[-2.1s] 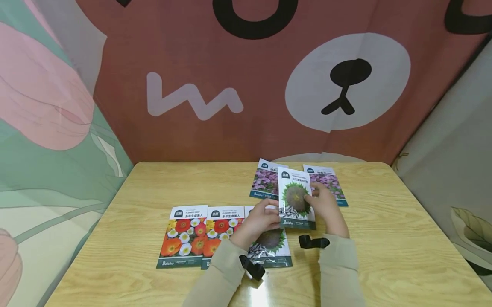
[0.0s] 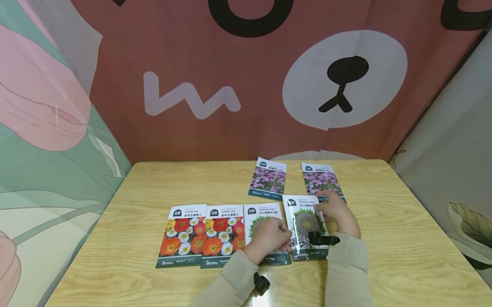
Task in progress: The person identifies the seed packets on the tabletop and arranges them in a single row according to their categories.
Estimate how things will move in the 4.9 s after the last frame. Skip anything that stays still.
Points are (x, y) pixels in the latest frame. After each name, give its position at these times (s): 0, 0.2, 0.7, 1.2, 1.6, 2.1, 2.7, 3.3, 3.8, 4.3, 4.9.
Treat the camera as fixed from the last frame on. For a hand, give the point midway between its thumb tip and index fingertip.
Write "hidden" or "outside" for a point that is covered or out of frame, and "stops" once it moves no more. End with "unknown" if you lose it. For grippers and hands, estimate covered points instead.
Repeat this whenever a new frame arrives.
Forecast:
left hand: (293, 238) (292, 238) (291, 240) (291, 238) (291, 238) (291, 237) (290, 225) (263, 193) (255, 190) stops
right hand: (319, 201) (319, 203) (319, 205) (318, 205) (315, 204) (315, 204) (309, 197) (298, 187) (289, 189) stops

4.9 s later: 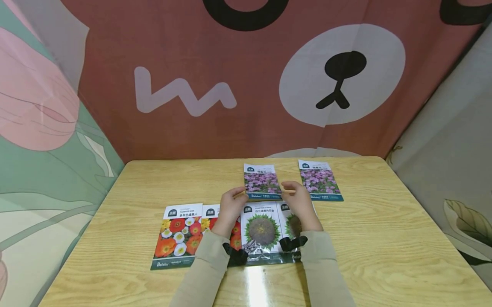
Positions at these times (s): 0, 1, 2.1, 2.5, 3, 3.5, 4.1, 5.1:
purple flower seed packet: (262, 182) (276, 179) (293, 182) (308, 189) (325, 199) (337, 208) (344, 218) (344, 227)
left hand: (249, 192) (259, 192) (273, 196) (289, 202) (307, 212) (320, 223) (332, 236) (339, 245)
right hand: (285, 189) (298, 186) (316, 189) (330, 191) (348, 190) (360, 194) (363, 202) (359, 210)

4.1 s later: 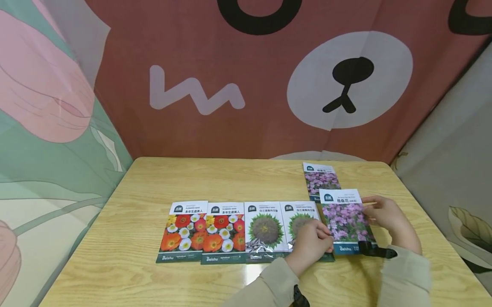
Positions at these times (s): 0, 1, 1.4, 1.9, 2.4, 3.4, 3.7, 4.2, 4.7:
purple flower seed packet: (347, 221) (346, 229) stops
left hand: (335, 237) (342, 247) (340, 244) (339, 244) (340, 246) (323, 210) (313, 198) (307, 189) (307, 189)
right hand: (366, 205) (362, 214) (362, 214) (361, 215) (360, 216) (362, 207) (365, 201) (352, 189) (338, 185)

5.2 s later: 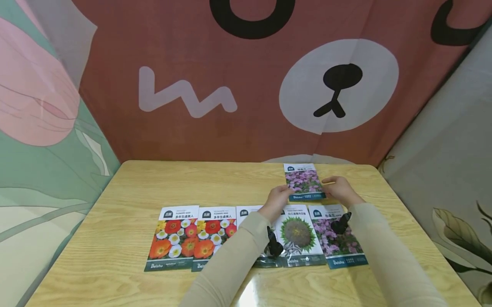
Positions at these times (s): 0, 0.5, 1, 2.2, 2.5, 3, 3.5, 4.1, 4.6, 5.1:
purple flower seed packet: (304, 182) (304, 181) (309, 185) (334, 202) (341, 207) (352, 216) (364, 222) (372, 227) (373, 228) hidden
left hand: (293, 188) (292, 188) (298, 194) (322, 214) (328, 220) (342, 230) (358, 239) (372, 246) (372, 246) unknown
right hand: (324, 185) (324, 183) (326, 189) (349, 190) (356, 195) (369, 205) (380, 211) (388, 214) (391, 215) unknown

